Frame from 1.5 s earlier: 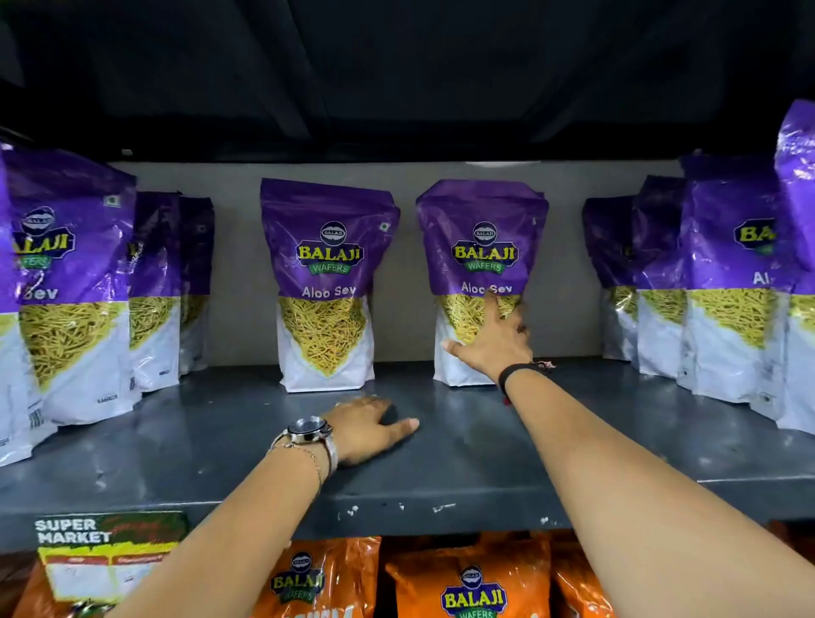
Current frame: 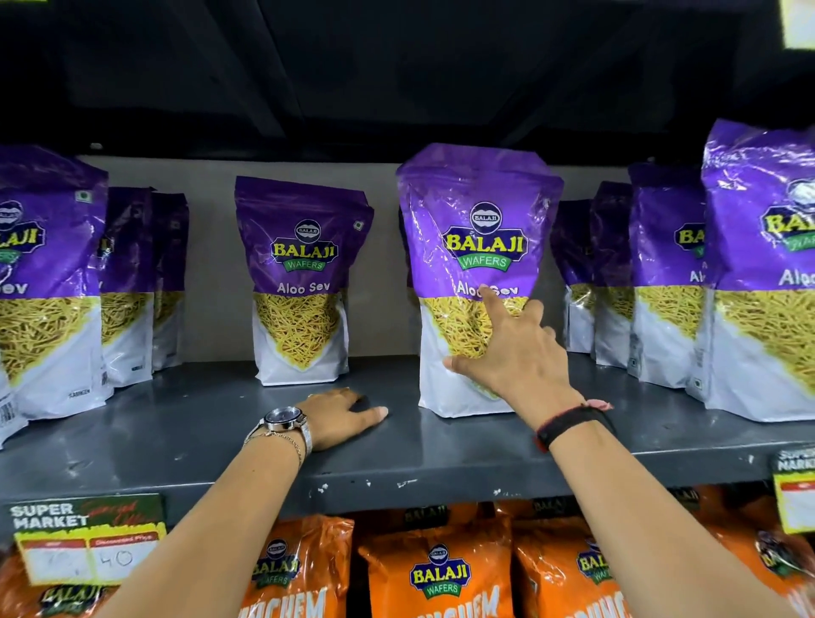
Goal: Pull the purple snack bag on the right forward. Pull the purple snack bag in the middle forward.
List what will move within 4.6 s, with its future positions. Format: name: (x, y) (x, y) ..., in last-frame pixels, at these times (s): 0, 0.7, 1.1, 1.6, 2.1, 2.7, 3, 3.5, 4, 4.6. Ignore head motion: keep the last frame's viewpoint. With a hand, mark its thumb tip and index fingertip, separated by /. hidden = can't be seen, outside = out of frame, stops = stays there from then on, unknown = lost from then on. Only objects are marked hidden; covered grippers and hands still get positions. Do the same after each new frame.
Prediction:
purple Balaji Aloo Sev snack bag: (476, 280) (495, 279) (502, 280) (517, 280) stops
purple Balaji Aloo Sev snack bag: (302, 282) (302, 282) (302, 282) (302, 282) (302, 282) (287, 282) (286, 279) (269, 280) (252, 282) (211, 288)
left hand: (388, 407)/(365, 390) (388, 406)/(366, 394) (389, 406)/(368, 396) (393, 407)/(372, 396) (256, 412)/(242, 386) (213, 408)/(213, 394) (212, 405)/(211, 391) (208, 408)/(207, 394) (209, 407)/(207, 397) (208, 409)/(209, 400)
right hand: (444, 360)/(483, 284) (455, 372)/(502, 279) (460, 375)/(507, 279) (463, 373)/(530, 263) (294, 310)/(326, 258) (258, 334)/(306, 272) (265, 332)/(302, 279) (246, 344)/(289, 280) (225, 355)/(278, 273) (179, 379)/(247, 270)

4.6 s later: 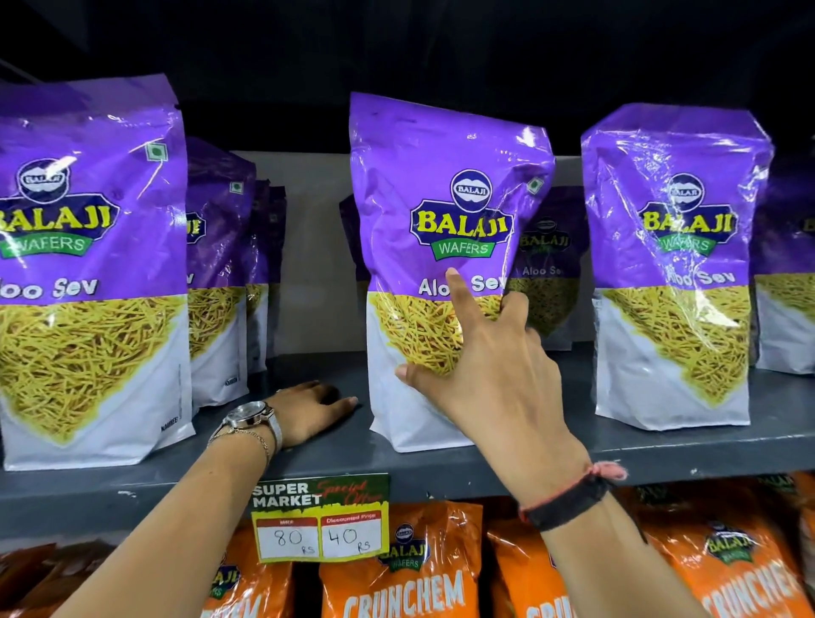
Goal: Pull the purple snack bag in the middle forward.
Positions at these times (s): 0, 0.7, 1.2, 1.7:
right hand: (395, 363)/(448, 257) (391, 384)/(459, 254) (406, 380)/(444, 270) (401, 370)/(438, 270)

